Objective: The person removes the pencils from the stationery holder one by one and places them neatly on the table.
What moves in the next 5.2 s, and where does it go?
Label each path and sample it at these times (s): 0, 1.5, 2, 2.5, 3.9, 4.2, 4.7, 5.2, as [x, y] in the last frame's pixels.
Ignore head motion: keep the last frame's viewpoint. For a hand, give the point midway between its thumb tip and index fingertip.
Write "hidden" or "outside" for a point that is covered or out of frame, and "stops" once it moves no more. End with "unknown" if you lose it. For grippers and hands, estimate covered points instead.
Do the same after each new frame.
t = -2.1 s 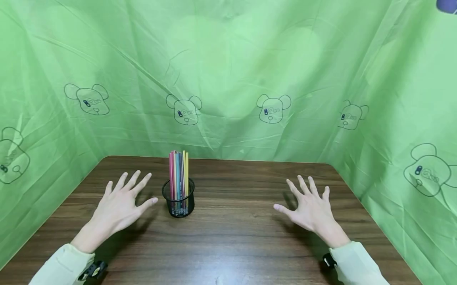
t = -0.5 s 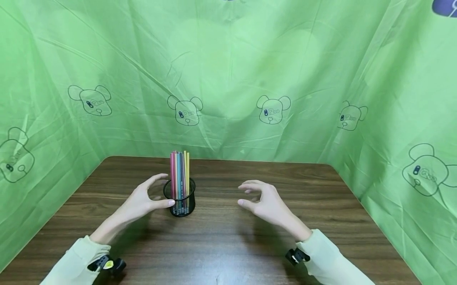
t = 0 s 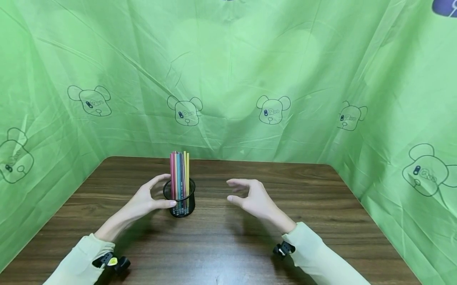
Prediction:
yellow pencil: [188, 180] [188, 180] [188, 180] [187, 180] [191, 168] [193, 166] [198, 156] [212, 164]
right hand: [226, 191] [185, 177] [183, 177] [181, 178] [186, 165] [188, 162] [195, 151] [209, 157]

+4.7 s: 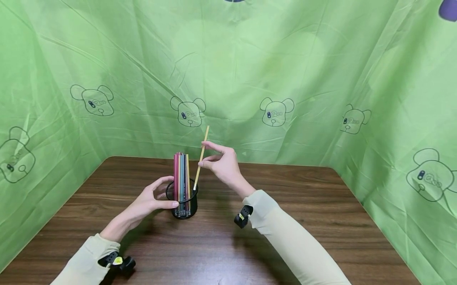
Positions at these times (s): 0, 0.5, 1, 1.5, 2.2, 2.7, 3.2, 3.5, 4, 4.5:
yellow pencil: [201, 158] [215, 166] [221, 181] [220, 190] [215, 196] [215, 199] [215, 200] stops
right hand: [198, 153] [212, 159] [218, 175] [216, 186] [212, 192] [211, 195] [211, 195] [211, 196] [210, 199] [211, 200]

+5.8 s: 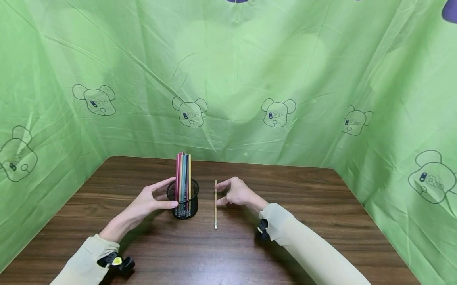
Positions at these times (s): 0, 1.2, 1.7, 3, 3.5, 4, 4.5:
right hand: [214, 198] [206, 186] [197, 182] [186, 181] stops

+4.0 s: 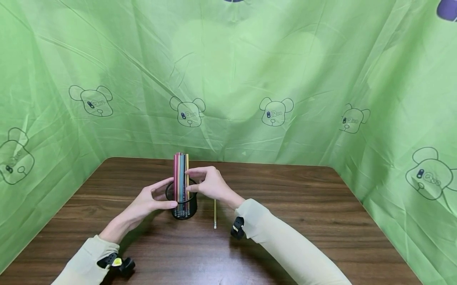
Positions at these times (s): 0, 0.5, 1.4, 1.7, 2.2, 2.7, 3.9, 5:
yellow pencil: [188, 182] [187, 181] [189, 172] [190, 173] [192, 171] [193, 167] [211, 170] [226, 193]
right hand: [182, 182] [181, 181] [183, 170] [184, 170] [186, 166] [189, 159] [208, 163] [223, 187]

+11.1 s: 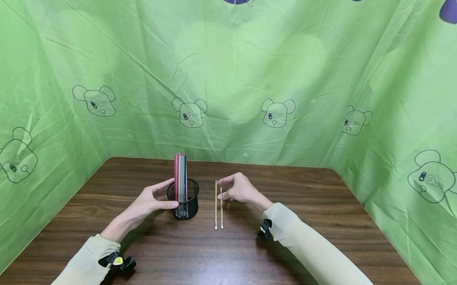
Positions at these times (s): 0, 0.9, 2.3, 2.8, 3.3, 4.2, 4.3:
pink pencil: hidden hidden [188, 183] [189, 182] [192, 177] [195, 171] [196, 170]
right hand: [216, 192] [195, 180] [183, 182] [182, 181] [186, 174] [191, 166] [191, 165]

